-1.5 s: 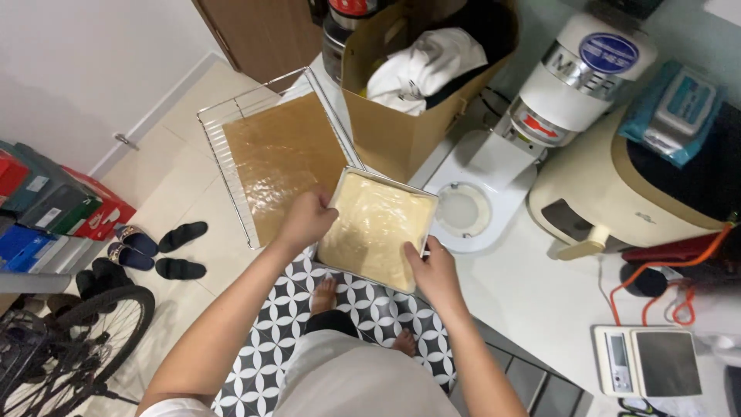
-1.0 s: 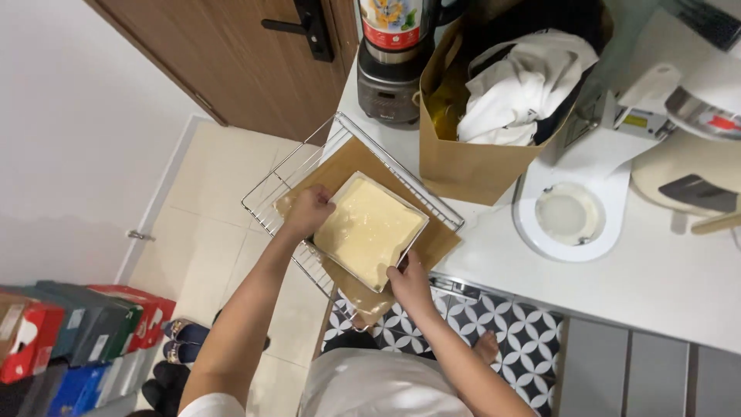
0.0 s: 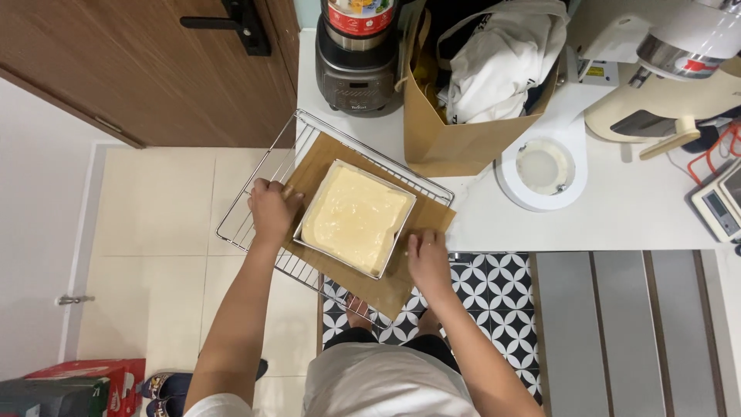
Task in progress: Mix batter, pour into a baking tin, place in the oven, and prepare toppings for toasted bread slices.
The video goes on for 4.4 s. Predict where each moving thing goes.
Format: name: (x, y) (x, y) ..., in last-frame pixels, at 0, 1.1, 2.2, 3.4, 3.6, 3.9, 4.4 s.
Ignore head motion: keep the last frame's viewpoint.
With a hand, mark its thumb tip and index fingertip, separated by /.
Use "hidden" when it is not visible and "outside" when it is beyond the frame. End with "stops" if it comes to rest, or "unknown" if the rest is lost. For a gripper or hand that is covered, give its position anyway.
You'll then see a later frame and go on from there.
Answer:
square baking tin of batter: (355, 218) (359, 221) (342, 260) (348, 246) (363, 244) (362, 239) (366, 232)
wire oven rack with brown liner: (338, 218) (349, 226) (339, 273) (344, 260) (357, 258) (357, 252) (359, 245)
glass oven door with steel handle: hidden hidden (449, 266) (361, 275) (356, 271) (348, 277) (344, 275)
left hand: (298, 196)/(283, 190) (307, 263)/(316, 260) (324, 326)/(316, 327) (333, 282)/(331, 275) (347, 277)/(344, 268) (348, 268)/(346, 261) (352, 258)/(350, 252)
right hand: (409, 238)/(416, 234) (415, 276)/(405, 277) (450, 279)/(420, 284) (359, 288)/(361, 278) (355, 304)/(366, 291) (346, 318)/(356, 300) (341, 320)/(354, 302)

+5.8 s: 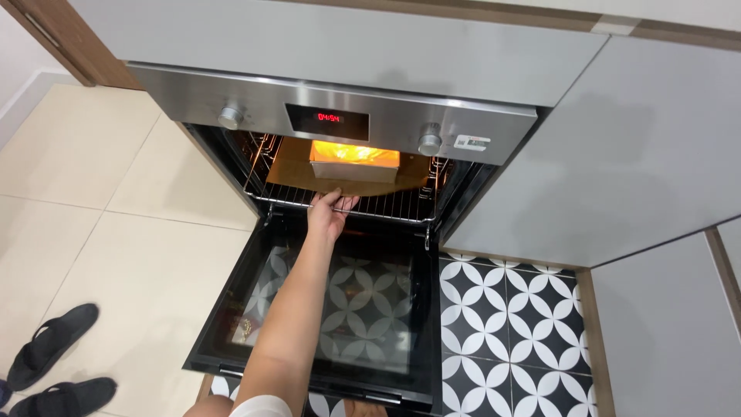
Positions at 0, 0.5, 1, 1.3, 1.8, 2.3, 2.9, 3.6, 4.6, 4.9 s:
wire oven rack with brown liner: (345, 183) (355, 171) (355, 171) hidden hidden hidden hidden hidden hidden hidden
glass oven door with steel handle: hidden hidden (333, 283) (352, 206) (355, 213) (365, 216) stops
silver oven knob: (430, 142) (430, 142) (430, 142) (430, 142) (430, 142) (470, 175) (462, 171) stops
left hand: (338, 191)/(335, 182) (381, 209)/(380, 216) outside/(345, 416) (335, 367)/(335, 362) (444, 205)/(443, 178) (457, 185)/(470, 169) (383, 198)/(361, 162) (390, 196)/(363, 159) (390, 194)/(371, 155) (390, 192)/(371, 153)

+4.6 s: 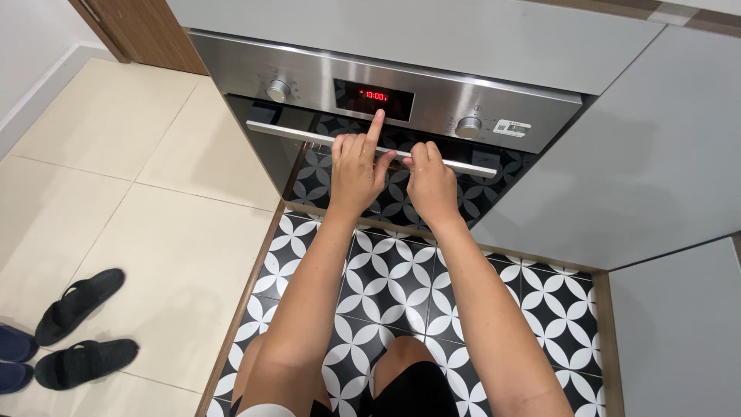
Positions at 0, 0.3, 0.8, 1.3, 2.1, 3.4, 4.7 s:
left hand: (397, 152)/(379, 112) (397, 151)/(379, 110) (396, 149)/(377, 107) (396, 149)/(378, 106) (395, 149)/(377, 105) (393, 177)/(347, 130) (387, 368)/(378, 354)
right hand: (408, 156)/(417, 161) (407, 155)/(416, 160) (405, 153)/(414, 158) (406, 153)/(415, 159) (405, 152)/(414, 158) (410, 155)/(417, 160) (433, 311)/(444, 304)

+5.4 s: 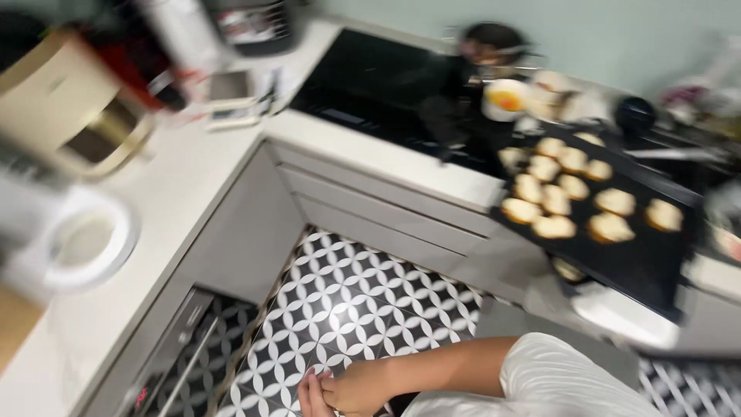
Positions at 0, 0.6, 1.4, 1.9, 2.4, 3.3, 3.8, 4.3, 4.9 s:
black tray partly filled with bread slices: (596, 220) (608, 267) outside outside (664, 299) (578, 256) (571, 256) stops
black tray full of bread slices: (515, 156) (515, 156) (601, 244) (508, 263) (370, 209) (348, 151) (353, 146) (359, 157) (359, 157)
white bowl of melted butter with spoon: (505, 100) (505, 100) (505, 100) (505, 100) (505, 100) (505, 100) (505, 100) (494, 119) (473, 115)
small round bread slice: hidden hidden (536, 231) (436, 259) (306, 235) (303, 163) (309, 143) (305, 121) (304, 116)
left hand: (316, 377)/(308, 365) (457, 232)/(455, 249) (526, 223)/(526, 229) (420, 256)/(418, 253) (287, 238)/(287, 239) (290, 167)/(294, 168) (298, 144)/(298, 155) (304, 127)/(309, 113) (296, 118)/(309, 112)
right hand: (348, 405)/(335, 392) (718, 337)/(720, 367) outside outside (676, 407)/(653, 399) (549, 341)/(534, 337) (481, 153)/(518, 132) (471, 127)/(514, 95) (451, 124)/(494, 92)

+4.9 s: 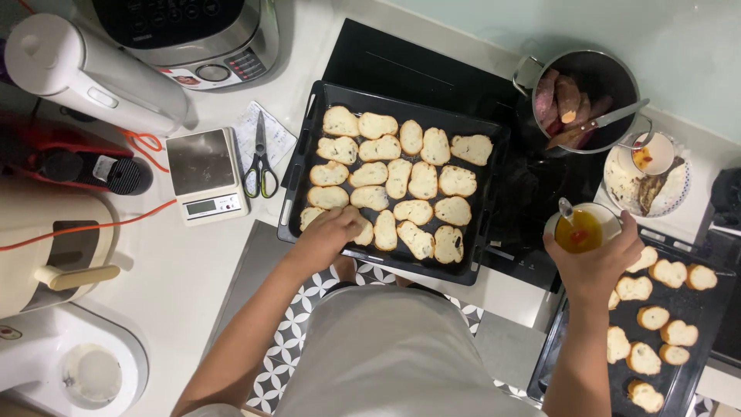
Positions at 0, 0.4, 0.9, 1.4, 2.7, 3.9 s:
black tray full of bread slices: (394, 182) (394, 182) (405, 191) (415, 201) (428, 201) (428, 201)
white bowl of melted butter with spoon: (582, 232) (573, 247) (523, 236) (430, 207) (442, 211) (552, 257)
small round bread slice: (351, 229) (346, 234) (356, 242) (357, 254) (371, 249) (371, 249)
left hand: (344, 241)/(359, 231) (308, 205)/(308, 192) (308, 199)/(302, 174) (311, 207)/(306, 185) (305, 208)/(298, 181) (319, 213)/(303, 196)
right hand: (549, 235)/(625, 216) (539, 251)/(619, 228) (489, 257)/(562, 209) (391, 240)/(423, 176) (392, 233)/(435, 177) (509, 274)/(589, 246)

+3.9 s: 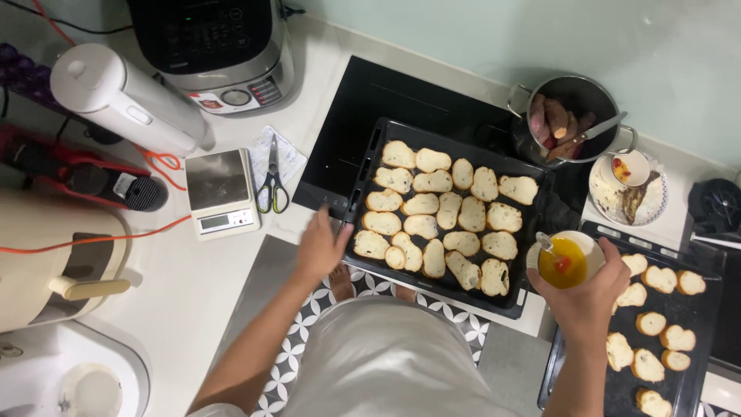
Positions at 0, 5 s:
white bowl of melted butter with spoon: (565, 263) (521, 200)
right hand: (530, 273)/(604, 241) (386, 251)/(391, 211)

